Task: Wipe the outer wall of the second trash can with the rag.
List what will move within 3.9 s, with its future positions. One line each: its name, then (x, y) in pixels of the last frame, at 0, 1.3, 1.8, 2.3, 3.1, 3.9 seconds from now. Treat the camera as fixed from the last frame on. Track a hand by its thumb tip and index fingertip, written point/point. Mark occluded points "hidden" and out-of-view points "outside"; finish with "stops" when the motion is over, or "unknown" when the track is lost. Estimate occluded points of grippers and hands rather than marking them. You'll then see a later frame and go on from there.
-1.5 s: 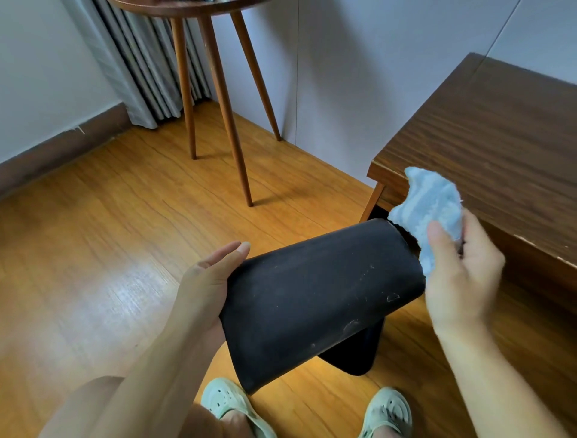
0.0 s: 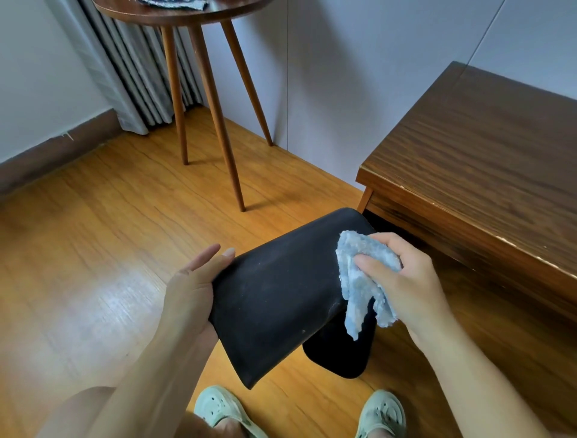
black trash can: (290, 289) (293, 288) (282, 283) (291, 285) (294, 277) (290, 286)
blue and white striped rag: (363, 275) (411, 273) (381, 272) (383, 248) (375, 273) (375, 273)
left hand: (235, 249)/(226, 239) (248, 264)/(241, 228) (238, 258)/(228, 223) (245, 264)/(237, 228) (243, 260)/(233, 224) (253, 267)/(241, 228)
right hand: (356, 258)/(359, 246) (402, 255)/(406, 241) (382, 274)/(369, 212) (380, 253)/(369, 223) (352, 261)/(359, 246) (357, 244)/(368, 233)

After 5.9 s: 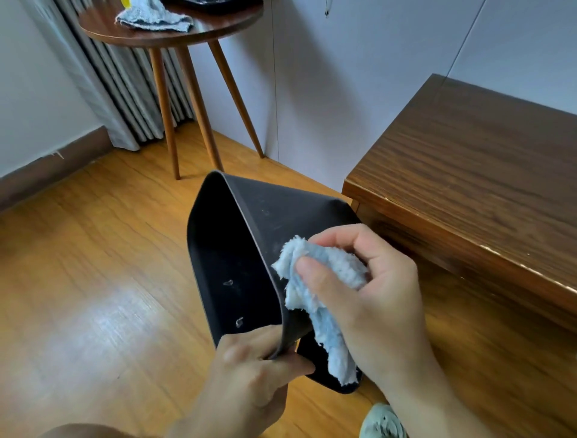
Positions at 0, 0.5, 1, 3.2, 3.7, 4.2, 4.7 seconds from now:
black trash can: hidden hidden (287, 277) hidden (268, 267) (266, 266) (250, 274)
blue and white striped rag: (320, 294) (326, 256) (389, 279) hidden hidden (372, 307) (373, 311)
right hand: (301, 260)/(311, 252) (316, 236)/(320, 229) (374, 250)/(378, 252) unknown

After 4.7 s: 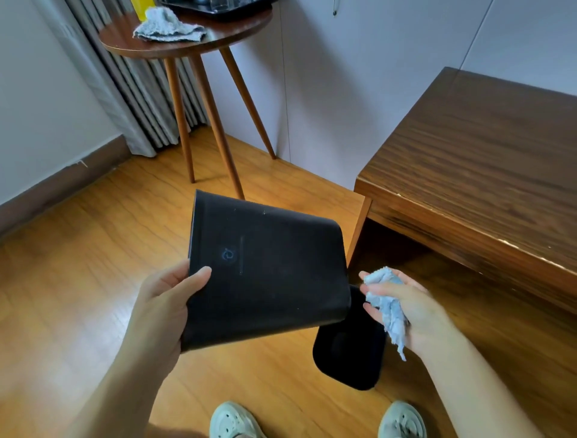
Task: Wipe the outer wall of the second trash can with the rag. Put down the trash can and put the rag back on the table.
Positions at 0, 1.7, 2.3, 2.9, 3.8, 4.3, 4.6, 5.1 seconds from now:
black trash can: (266, 271) (293, 310) (300, 320) stops
blue and white striped rag: (388, 307) (422, 314) (363, 312) (336, 291) (350, 340) (303, 308) (327, 297) (348, 294)
left hand: (206, 269)/(224, 260) (323, 314)/(315, 331) (335, 292)/(356, 290) (293, 268)/(296, 282) (319, 289)/(328, 319) (292, 281)/(310, 273) (277, 281)/(261, 250) (298, 288)/(288, 290)
right hand: (365, 292)/(369, 269) (411, 283)/(391, 276) (381, 264)/(355, 281) (384, 256)/(351, 262) (393, 297)/(370, 253) (358, 313)/(364, 278) (380, 299)/(372, 273) (407, 291)/(407, 288)

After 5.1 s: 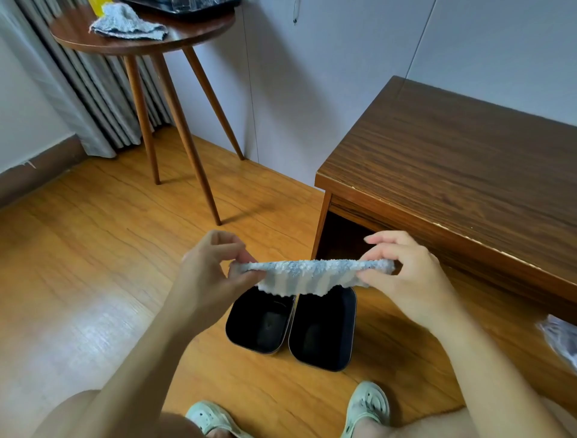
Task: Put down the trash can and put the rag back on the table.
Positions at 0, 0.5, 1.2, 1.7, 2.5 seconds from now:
blue and white striped rag: (308, 275) (307, 281) (374, 236) (411, 181) (402, 178)
left hand: (263, 272)/(254, 274) (281, 249)/(285, 269) (354, 239)/(352, 210) (386, 169)/(392, 155) (396, 169)/(401, 147)
right hand: (359, 269)/(359, 266) (341, 261)/(337, 262) (397, 221)/(406, 191) (443, 167)/(447, 143) (412, 176)/(422, 156)

